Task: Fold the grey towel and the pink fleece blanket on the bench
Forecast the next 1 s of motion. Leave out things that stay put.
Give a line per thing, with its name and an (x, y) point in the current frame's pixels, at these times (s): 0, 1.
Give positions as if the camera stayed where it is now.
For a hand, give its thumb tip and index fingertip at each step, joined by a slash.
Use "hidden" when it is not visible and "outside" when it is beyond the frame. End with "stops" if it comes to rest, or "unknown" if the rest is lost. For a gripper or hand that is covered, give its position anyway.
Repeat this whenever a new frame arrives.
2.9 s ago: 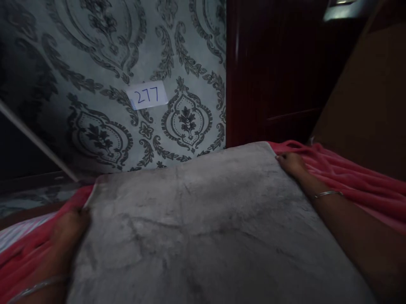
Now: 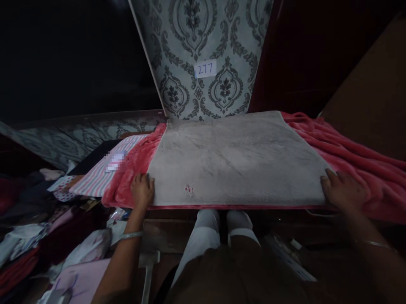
left hand: (154, 180)/(150, 175) (192, 189)/(190, 181)

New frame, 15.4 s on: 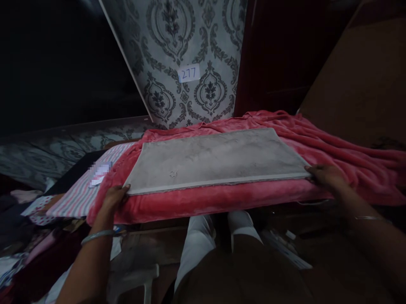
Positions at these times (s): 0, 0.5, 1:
grey towel: (214, 159) (208, 162) (205, 160)
left hand: (132, 182)/(127, 189) (133, 183)/(128, 191) (168, 167)/(167, 161)
right hand: (304, 167)/(307, 173) (305, 167)/(309, 173) (266, 153)/(265, 143)

